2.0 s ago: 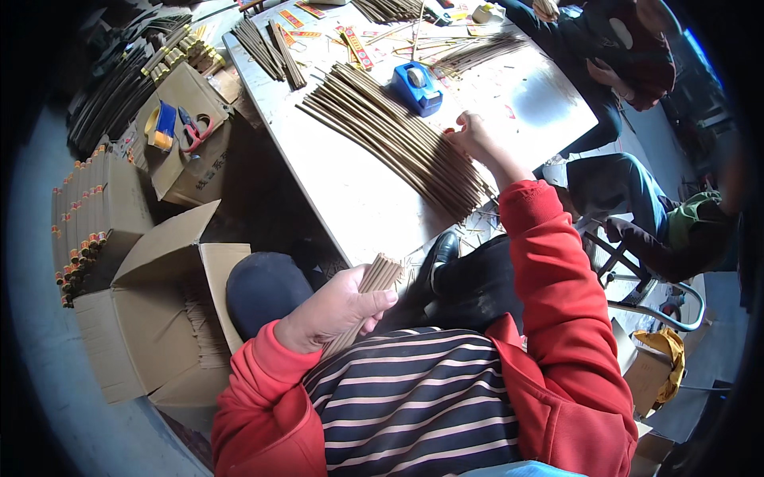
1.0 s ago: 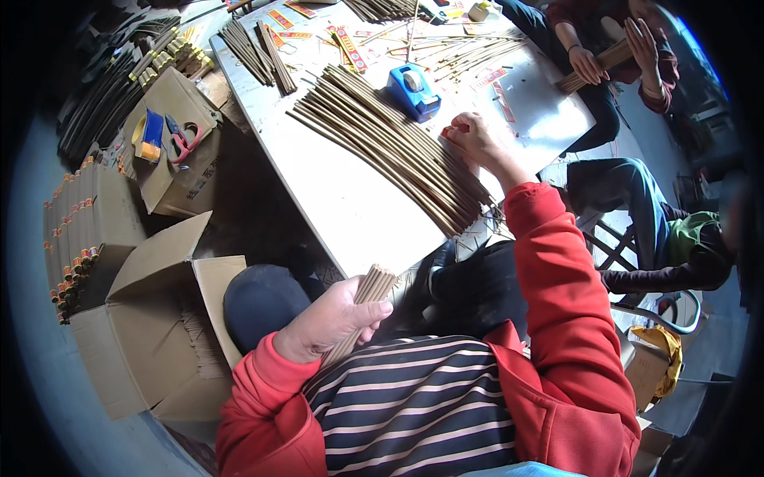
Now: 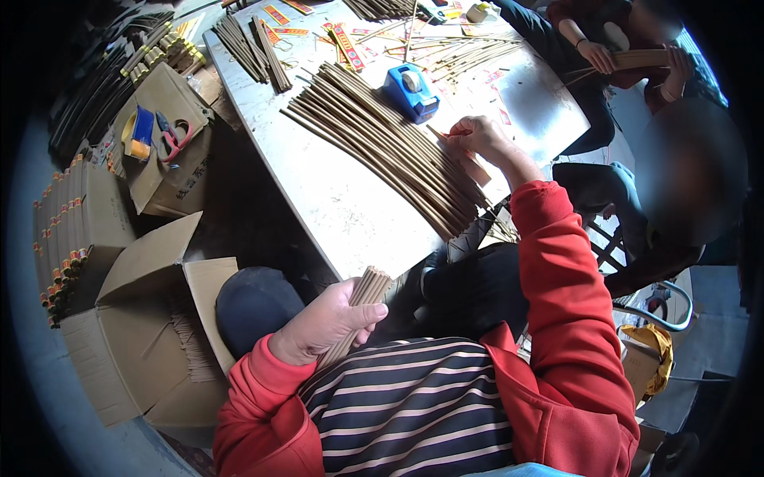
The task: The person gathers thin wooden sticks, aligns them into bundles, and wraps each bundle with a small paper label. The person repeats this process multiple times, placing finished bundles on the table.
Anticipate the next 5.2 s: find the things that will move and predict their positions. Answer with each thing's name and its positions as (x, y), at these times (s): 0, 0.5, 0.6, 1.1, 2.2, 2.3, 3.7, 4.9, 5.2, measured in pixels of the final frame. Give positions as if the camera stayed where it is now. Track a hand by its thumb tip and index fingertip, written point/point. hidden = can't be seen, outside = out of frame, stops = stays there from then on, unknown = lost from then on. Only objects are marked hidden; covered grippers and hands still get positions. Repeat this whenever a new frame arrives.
bundle of thin wooden sticks: (353, 316) (355, 313) (356, 313) (361, 319) (361, 313) (361, 312) (405, 332) (436, 345) (464, 378)
red and yellow paper label: (463, 159) (465, 159) (466, 159) (465, 152) (460, 150) (461, 149) (482, 151) (517, 124) (550, 125)
left hand: (389, 306)/(382, 306) (390, 304)/(382, 304) (391, 304)/(383, 304) (396, 308)/(388, 307) (396, 303)/(387, 304) (396, 303)/(386, 303) (439, 323)/(427, 317) (477, 326)/(460, 326) (506, 357)/(486, 350)
right hand: (455, 142)/(455, 135) (458, 141)/(454, 134) (458, 140)/(455, 135) (458, 140)/(462, 137) (460, 140)/(461, 135) (460, 140)/(462, 135) (510, 193)/(501, 180) (540, 171)/(531, 165) (568, 152)/(569, 152)

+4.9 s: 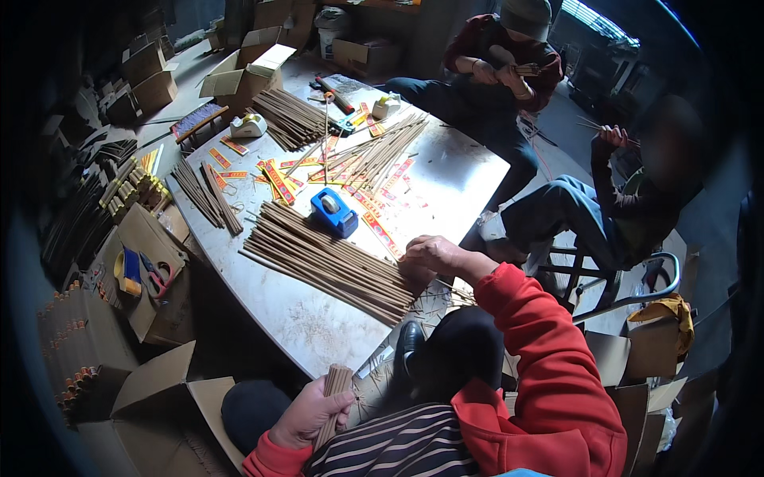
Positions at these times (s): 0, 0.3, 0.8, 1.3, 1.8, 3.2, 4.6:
bundle of thin wooden sticks: (331, 408) (347, 424) (348, 432) (335, 416) (331, 411) (328, 468) (310, 450)
red and yellow paper label: (383, 236) (401, 228) (421, 212) (388, 213) (388, 219) (357, 424) (342, 418)
left hand: (353, 393)/(349, 395) (370, 408)/(365, 407) (371, 420)/(366, 417) (357, 404)/(353, 403) (352, 399)/(348, 399) (350, 465)/(343, 433) (329, 445)/(331, 434)
right hand: (414, 263)/(406, 262) (424, 241)/(427, 240) (438, 198)/(438, 215) (417, 202)/(416, 205) (420, 199)/(421, 207) (376, 394)/(379, 407) (360, 305)/(364, 299)

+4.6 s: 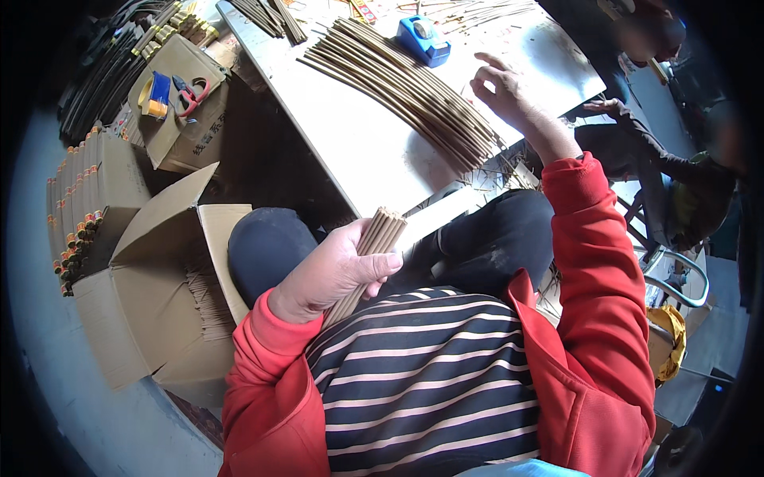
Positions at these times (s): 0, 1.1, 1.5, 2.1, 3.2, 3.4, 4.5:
bundle of thin wooden sticks: (363, 265) (353, 349) (349, 353) (337, 350) (345, 355) (349, 356) (396, 352)
red and yellow paper label: (434, 216) (401, 330) (378, 330) (366, 321) (376, 319) (379, 319) (428, 315)
left hand: (406, 257)/(401, 246) (399, 347)/(399, 314) (392, 351)/(395, 319) (380, 349)/(384, 320) (356, 318)/(388, 319) (359, 317)/(391, 321) (418, 315)/(426, 316)
right hand: (477, 91)/(482, 88) (411, 340)/(406, 327) (396, 344)/(395, 335) (376, 330)/(383, 330) (377, 330)/(386, 325) (384, 332)/(388, 324) (428, 320)/(453, 313)

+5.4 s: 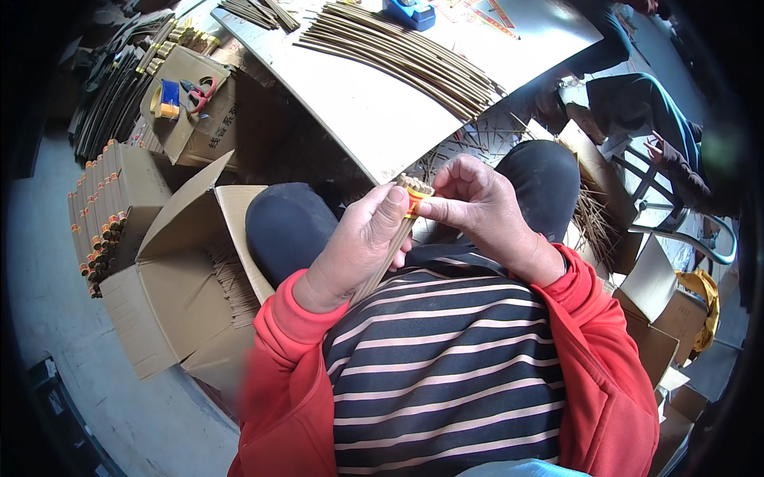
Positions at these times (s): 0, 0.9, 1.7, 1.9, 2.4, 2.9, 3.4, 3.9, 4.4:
bundle of thin wooden sticks: (387, 241) (372, 254) (384, 270) (385, 274) (390, 274) (386, 279) (390, 277) (403, 273) (392, 250)
red and yellow paper label: (415, 200) (388, 201) (398, 222) (406, 231) (398, 223) (413, 248) (421, 257) (439, 257) (429, 218)
left hand: (396, 184)/(419, 207) (381, 209)/(366, 172) (402, 228)/(423, 230) (403, 228)/(425, 259) (401, 228)/(422, 259) (412, 248)/(425, 253) (400, 253)/(426, 253) (421, 232)/(442, 247) (413, 204)/(427, 220)
right hand: (420, 201)/(435, 197) (405, 225)/(395, 219) (419, 258)/(400, 229) (420, 259)/(402, 231) (413, 240)/(406, 232) (416, 240)/(406, 235) (425, 250)/(414, 248) (447, 251)/(438, 253) (453, 205)/(459, 199)

